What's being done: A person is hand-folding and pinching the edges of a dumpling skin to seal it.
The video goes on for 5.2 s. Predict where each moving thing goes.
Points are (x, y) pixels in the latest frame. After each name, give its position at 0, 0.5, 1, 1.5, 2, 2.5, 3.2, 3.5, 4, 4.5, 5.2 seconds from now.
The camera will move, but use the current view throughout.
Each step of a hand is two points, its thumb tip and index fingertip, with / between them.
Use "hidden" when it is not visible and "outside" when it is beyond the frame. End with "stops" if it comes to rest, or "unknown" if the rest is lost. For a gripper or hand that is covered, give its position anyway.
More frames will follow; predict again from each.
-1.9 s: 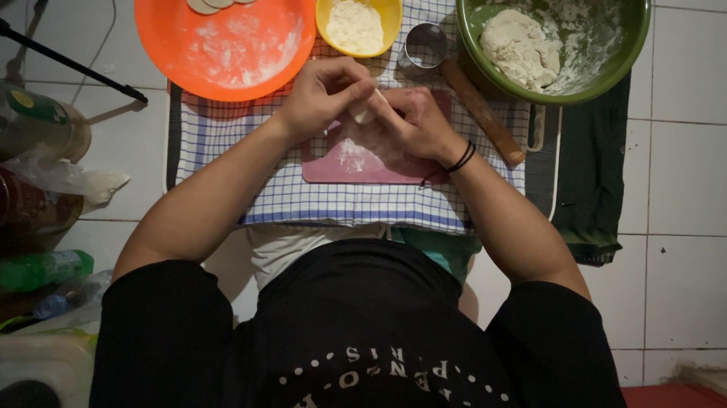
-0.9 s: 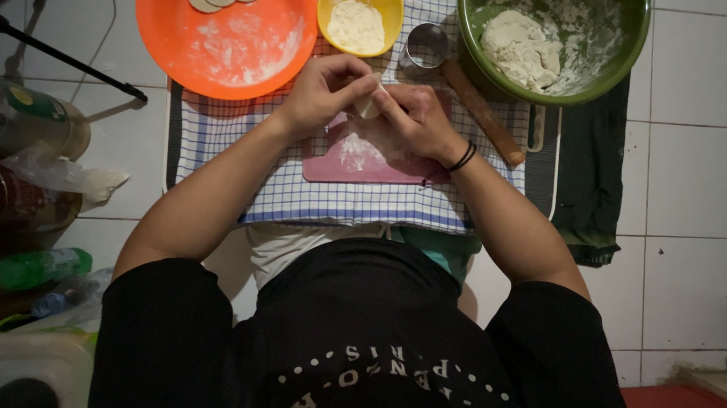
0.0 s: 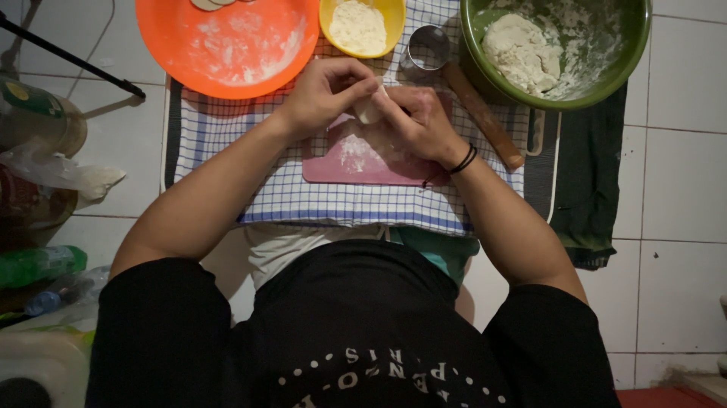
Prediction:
white dumpling skin: (369, 107) (369, 110) (376, 110) (378, 110) (381, 97) (380, 95) (388, 93) (387, 92) (384, 92) (383, 99) (383, 109)
left hand: (372, 89)/(377, 88) (374, 90)/(377, 90) (376, 113)/(377, 111) (382, 124)/(368, 125) (381, 90)/(377, 101) (379, 92)/(370, 106) (379, 92)/(375, 103) (377, 92)/(373, 99) (387, 115)/(374, 117) (380, 126)/(367, 135) (377, 98)/(364, 127)
right hand: (376, 101)/(379, 115) (375, 105)/(380, 118) (387, 105)/(379, 112) (382, 103)/(402, 132) (389, 91)/(409, 124) (375, 106)/(392, 128) (371, 111)/(388, 127) (383, 103)/(401, 134) (392, 97)/(402, 131) (392, 97)/(409, 130) (385, 98)/(409, 127)

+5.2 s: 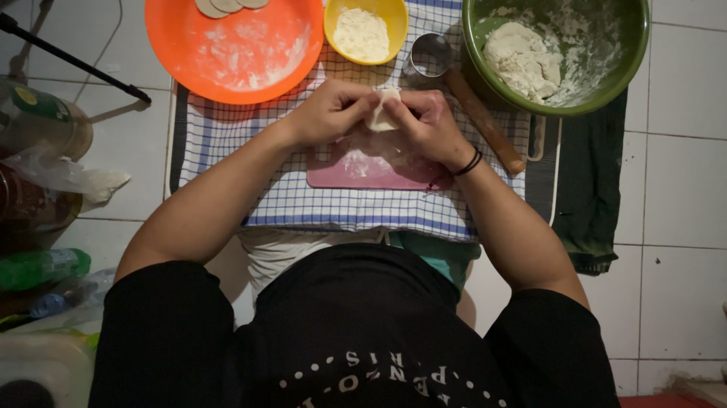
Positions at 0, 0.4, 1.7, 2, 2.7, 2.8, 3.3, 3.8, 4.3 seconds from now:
left hand: (378, 100)/(365, 129) (379, 99)/(361, 127) (377, 98)/(378, 103) (377, 99)/(379, 100) (384, 114)/(385, 103) (386, 112)/(385, 99) (385, 115)/(378, 106) (389, 111)/(382, 109) (388, 108)/(380, 103)
right hand: (387, 100)/(410, 130) (390, 95)/(405, 127) (378, 117)/(373, 128) (376, 124)/(385, 136) (369, 128)/(387, 141) (370, 128)/(387, 138) (370, 129)/(385, 138) (372, 123)/(381, 134) (377, 119)/(391, 134)

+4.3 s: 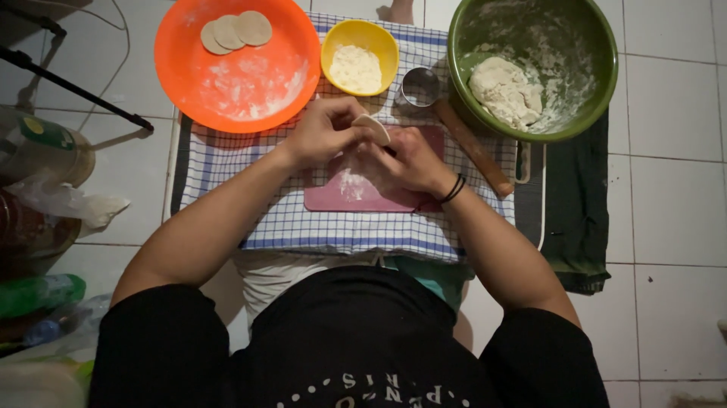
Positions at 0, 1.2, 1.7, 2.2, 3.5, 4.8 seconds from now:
white dumpling skin: (370, 129) (376, 111) (372, 119) (366, 130) (361, 126) (366, 132)
left hand: (374, 135)/(367, 131) (371, 122)/(369, 125) (362, 119)/(369, 121) (369, 117)/(372, 119) (374, 128)/(372, 121) (365, 117)/(367, 119)
right hand: (364, 147)/(377, 159) (377, 125)/(384, 150) (384, 127)/(385, 144) (371, 128)/(389, 155) (361, 145)/(378, 160) (365, 146)/(367, 146)

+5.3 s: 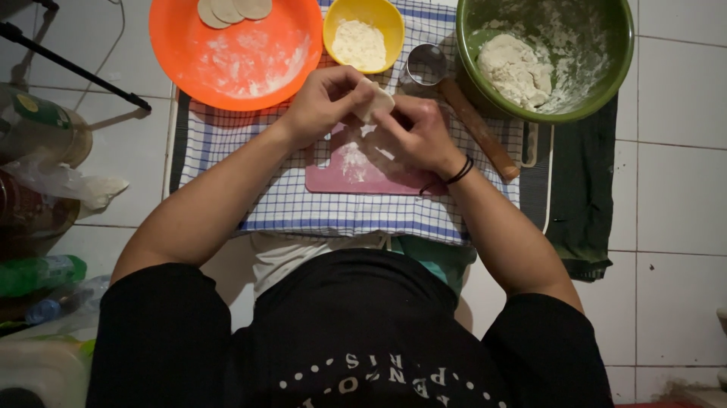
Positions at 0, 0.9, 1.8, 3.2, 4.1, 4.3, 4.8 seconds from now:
left hand: (368, 92)/(371, 97) (371, 100)/(378, 91) (369, 99)/(375, 98) (368, 98)/(378, 95) (364, 95)/(375, 85) (365, 97)/(377, 87) (375, 113)/(385, 93)
right hand: (378, 119)/(379, 121) (381, 112)/(379, 120) (377, 114)/(376, 119) (383, 104)/(385, 121) (375, 123)/(377, 86) (377, 115)/(380, 96) (385, 106)/(385, 104)

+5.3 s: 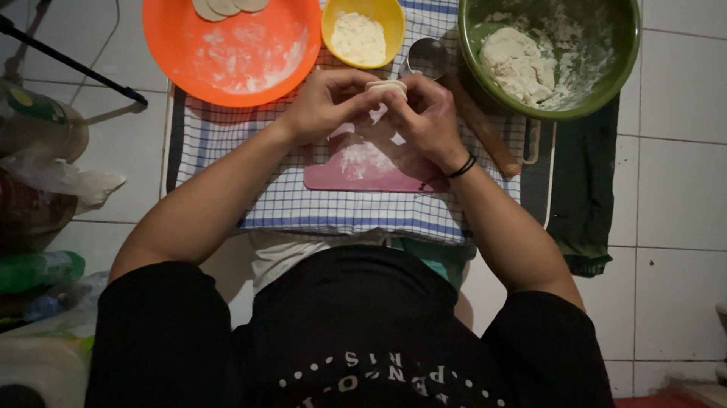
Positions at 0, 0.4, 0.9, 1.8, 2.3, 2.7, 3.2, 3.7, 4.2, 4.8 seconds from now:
white dumpling skin: (386, 88) (386, 91) (385, 91) (384, 98) (384, 103) (386, 105) (381, 99) (376, 105) stops
left hand: (377, 101)/(386, 90) (376, 106)/(386, 89) (373, 103)/(383, 90) (373, 101)/(379, 98) (371, 100)/(378, 97) (372, 102)/(374, 103) (374, 107)/(382, 93) (373, 120)/(379, 105) (375, 126)/(380, 115) (374, 123)/(380, 115)
right hand: (387, 97)/(390, 97) (388, 97)/(389, 100) (389, 98)/(387, 95) (377, 114)/(372, 110) (375, 114)/(373, 121) (376, 116)/(376, 125) (383, 108)/(370, 109) (384, 109)/(369, 112) (387, 108)/(386, 124) (383, 107)/(373, 114)

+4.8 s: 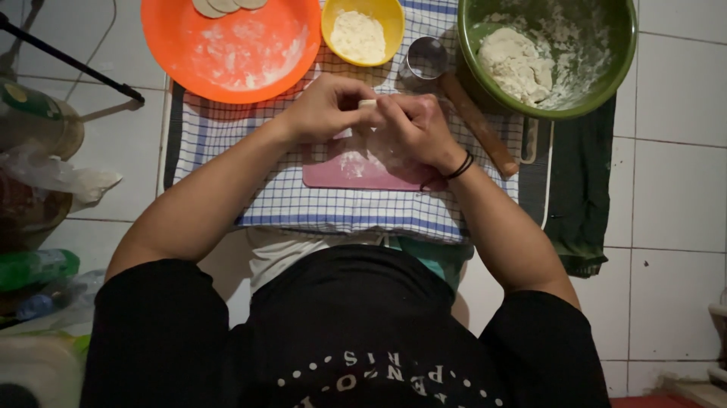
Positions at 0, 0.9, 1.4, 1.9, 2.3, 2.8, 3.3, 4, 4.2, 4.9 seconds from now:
white dumpling skin: (370, 104) (371, 101) (380, 104) (385, 104) (382, 111) (384, 112) (385, 109) (384, 107) (384, 105) (379, 101)
left hand: (374, 120)/(380, 112) (374, 119)/(378, 108) (375, 116)/(373, 107) (371, 102)/(373, 99) (374, 105)/(374, 103) (378, 116)/(375, 110) (378, 110)/(376, 107) (379, 112)/(376, 109) (380, 110)/(380, 105) (383, 116)/(381, 101)
right hand: (383, 104)/(373, 111) (385, 101)/(387, 121) (381, 107)/(380, 120) (373, 117)/(371, 117) (367, 127)/(372, 127) (375, 129)/(370, 126) (373, 127)/(365, 118) (369, 128)/(368, 122) (372, 126)/(366, 119) (368, 120)/(385, 130)

